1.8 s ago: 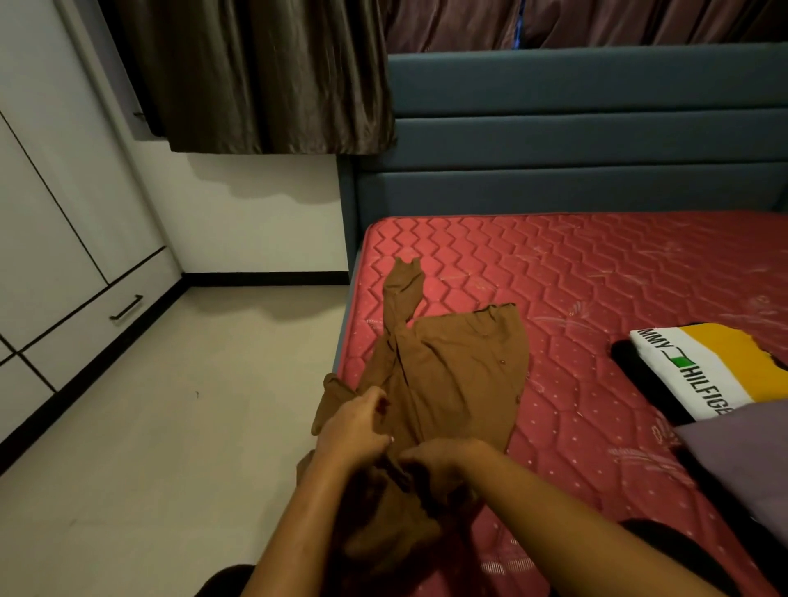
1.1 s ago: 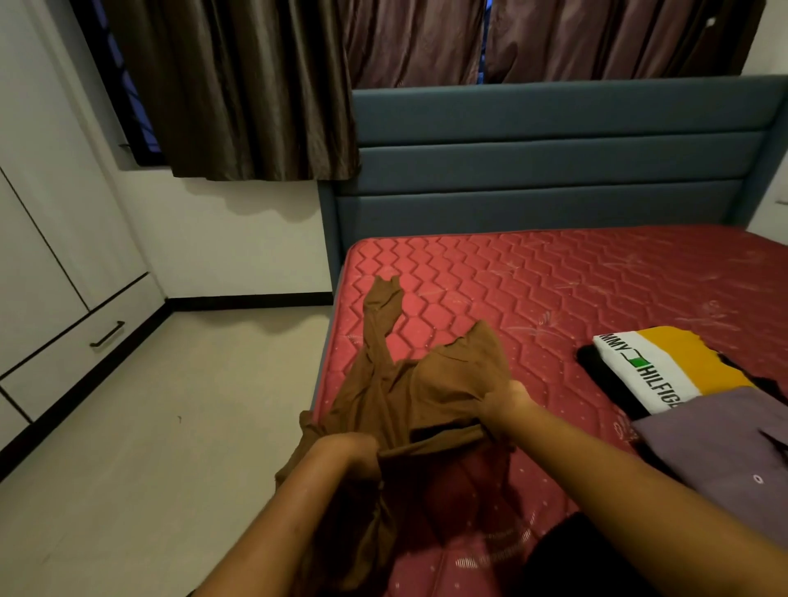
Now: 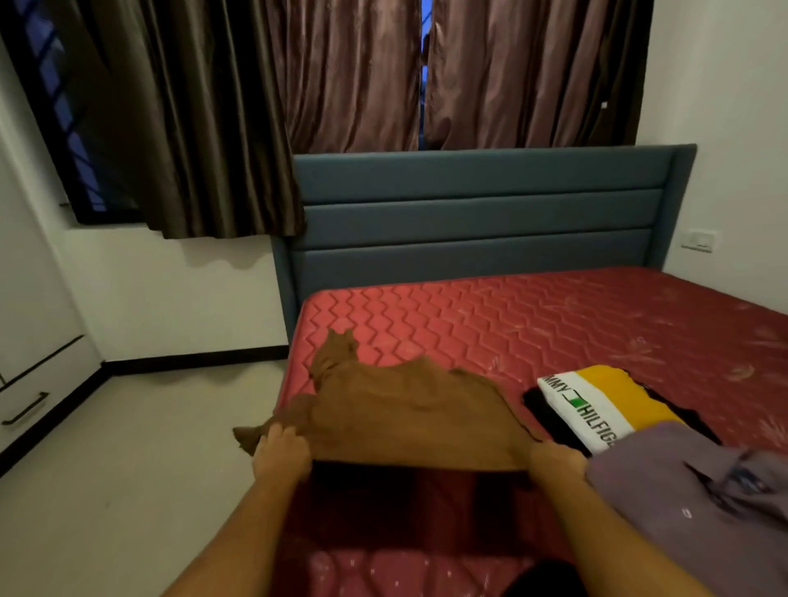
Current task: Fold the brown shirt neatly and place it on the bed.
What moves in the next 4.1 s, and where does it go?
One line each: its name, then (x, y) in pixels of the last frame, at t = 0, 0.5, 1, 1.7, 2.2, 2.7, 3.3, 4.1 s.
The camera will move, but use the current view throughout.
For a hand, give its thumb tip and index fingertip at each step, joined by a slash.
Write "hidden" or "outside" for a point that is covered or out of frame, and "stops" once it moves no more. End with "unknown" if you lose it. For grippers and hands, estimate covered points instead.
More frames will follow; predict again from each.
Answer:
brown long-sleeved shirt: (400, 418) (400, 461) (400, 503) (401, 467) (390, 466) (398, 475) (397, 502) (395, 468)

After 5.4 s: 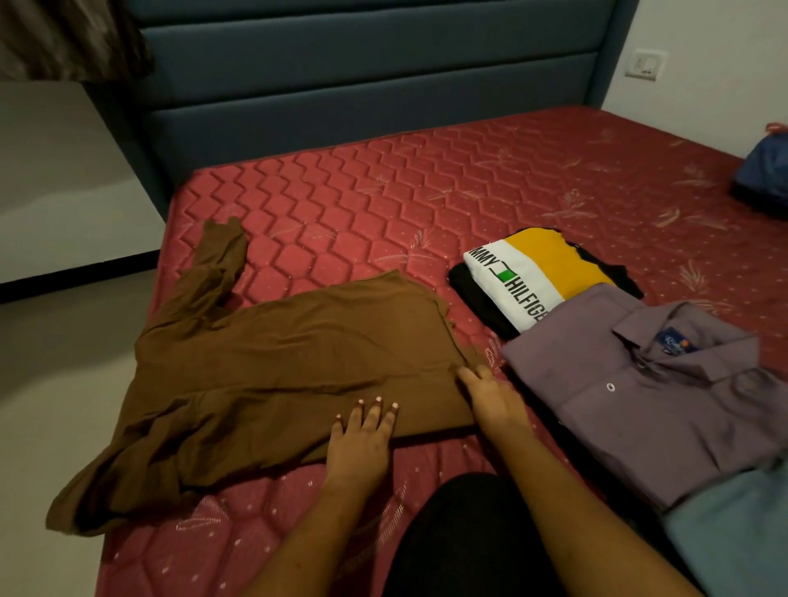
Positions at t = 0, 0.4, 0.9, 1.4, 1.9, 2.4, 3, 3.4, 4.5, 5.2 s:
brown long-sleeved shirt: (302, 375) (317, 393) (329, 398) (300, 408) (293, 398) (300, 402) (278, 409) (278, 426) (251, 435) (292, 419)
left hand: (383, 438)/(395, 399) (413, 492)/(414, 454) (213, 586)/(215, 528) (175, 526)/(111, 488) (104, 444)/(105, 435) (101, 493)/(97, 472) outside/(33, 496) (57, 534)/(56, 510) (93, 490)/(90, 485) (181, 467)/(173, 453)
right hand: (471, 391)/(457, 366) (503, 387)/(493, 376) (288, 525)/(255, 493) (224, 515)/(199, 483) (220, 483)/(198, 466) (223, 484)/(212, 463) (204, 510)/(161, 503) (178, 510)/(149, 525) (253, 397)/(243, 362) (234, 418)/(230, 422)

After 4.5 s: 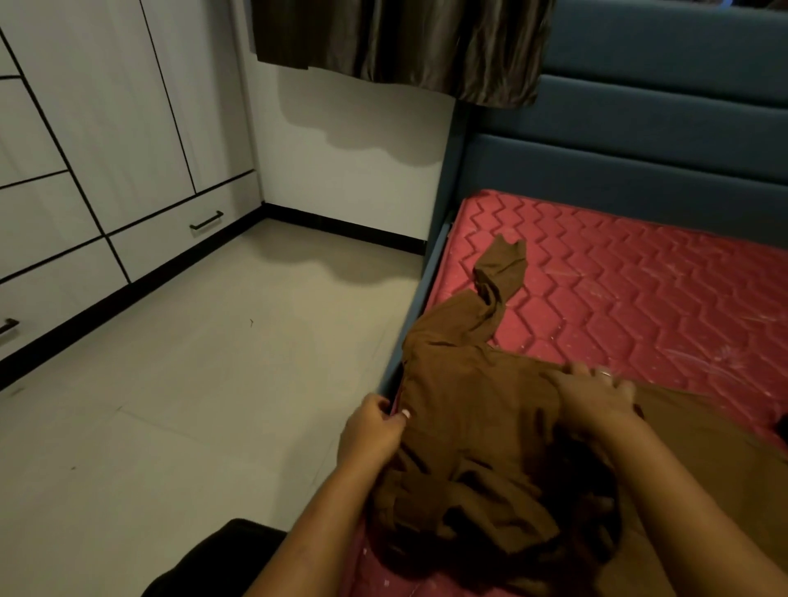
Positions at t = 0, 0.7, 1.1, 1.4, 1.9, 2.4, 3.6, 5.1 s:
brown long-sleeved shirt: (548, 455) (605, 471) (605, 488) (618, 479) (553, 459) (564, 464) (581, 477) (579, 473)
left hand: (409, 410)/(398, 402) (479, 440)/(463, 421) (515, 490)/(495, 433) (489, 395)/(486, 372) (380, 418)/(368, 393) (391, 451)/(364, 450) (436, 556)/(421, 519) (348, 453)/(341, 451)
right hand: (555, 419)/(545, 379) (526, 427)/(515, 426) (516, 413)/(494, 382) (524, 411)/(502, 371) (385, 395)/(388, 345) (399, 430)/(407, 393) (528, 549)/(530, 486) (481, 470)/(472, 430)

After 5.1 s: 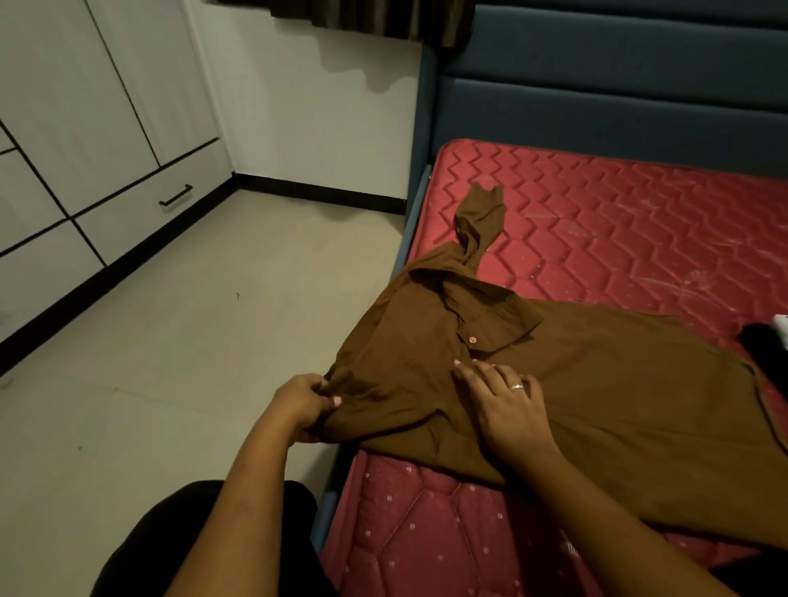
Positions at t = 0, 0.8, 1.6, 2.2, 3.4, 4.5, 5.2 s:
brown long-sleeved shirt: (554, 388) (543, 388) (538, 393) (532, 387) (548, 400) (520, 393) (544, 401)
left hand: (340, 395)/(334, 394) (391, 388)/(394, 360) (586, 542)/(608, 484) (652, 510)/(660, 474) (654, 501)/(631, 468) (632, 475)/(576, 436) (699, 495)/(671, 443)
right hand: (467, 398)/(456, 364) (409, 434)/(398, 401) (762, 421)/(754, 417) (743, 433)/(755, 448) (702, 427)/(698, 389) (635, 459)/(613, 411) (745, 453)/(746, 420)

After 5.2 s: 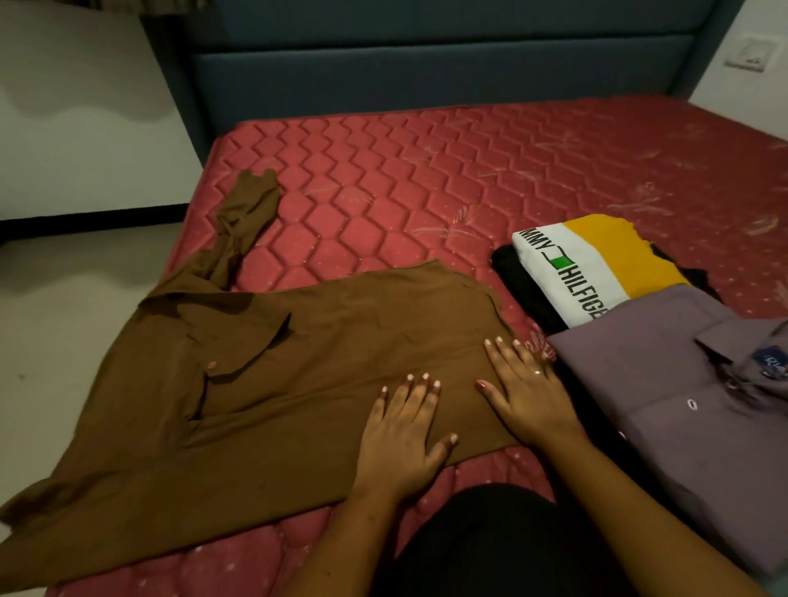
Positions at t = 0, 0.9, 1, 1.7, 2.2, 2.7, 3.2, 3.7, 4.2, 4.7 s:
brown long-sleeved shirt: (302, 400) (275, 407) (271, 407) (233, 425) (241, 420) (254, 422) (275, 395) (251, 395) (266, 404) (294, 391)
left hand: (448, 438)/(430, 393) (142, 516)/(142, 477) (111, 513)/(105, 480) (7, 559)/(28, 541) outside (98, 474)/(103, 468) (171, 412)/(173, 395) (204, 468)/(194, 413) (114, 495)/(129, 523) (124, 553)/(147, 570)
right hand: (481, 380)/(492, 343) (160, 504)/(166, 447) (157, 504)/(164, 446) outside/(42, 525) outside/(56, 523) (153, 405)/(157, 392) (231, 312)/(234, 301) (339, 297)/(320, 271) (436, 403)/(429, 355) (462, 399)/(483, 385)

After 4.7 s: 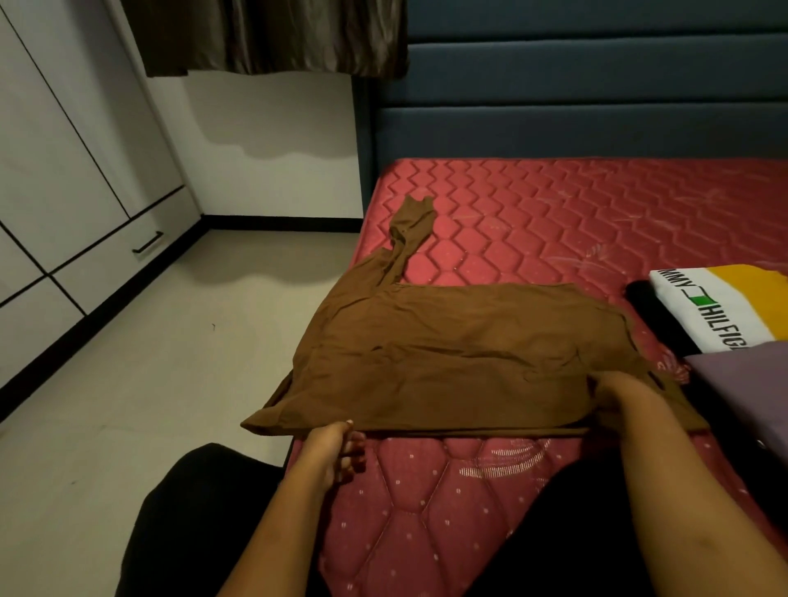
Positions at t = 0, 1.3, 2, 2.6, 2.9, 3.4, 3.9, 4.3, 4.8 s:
left hand: (351, 425)/(365, 439) (529, 398)/(515, 359) (510, 397)/(478, 358) (358, 402)/(340, 375) (331, 399)/(315, 380) (342, 406)/(332, 387) (368, 401)/(352, 369) (476, 410)/(455, 395) (525, 389)/(494, 351)
right hand: (587, 402)/(605, 398) (530, 355)/(525, 327) (602, 380)/(612, 357) (343, 399)/(339, 374) (354, 384)/(360, 355) (353, 376)/(362, 344) (427, 382)/(438, 349) (535, 393)/(519, 357) (602, 371)/(618, 349)

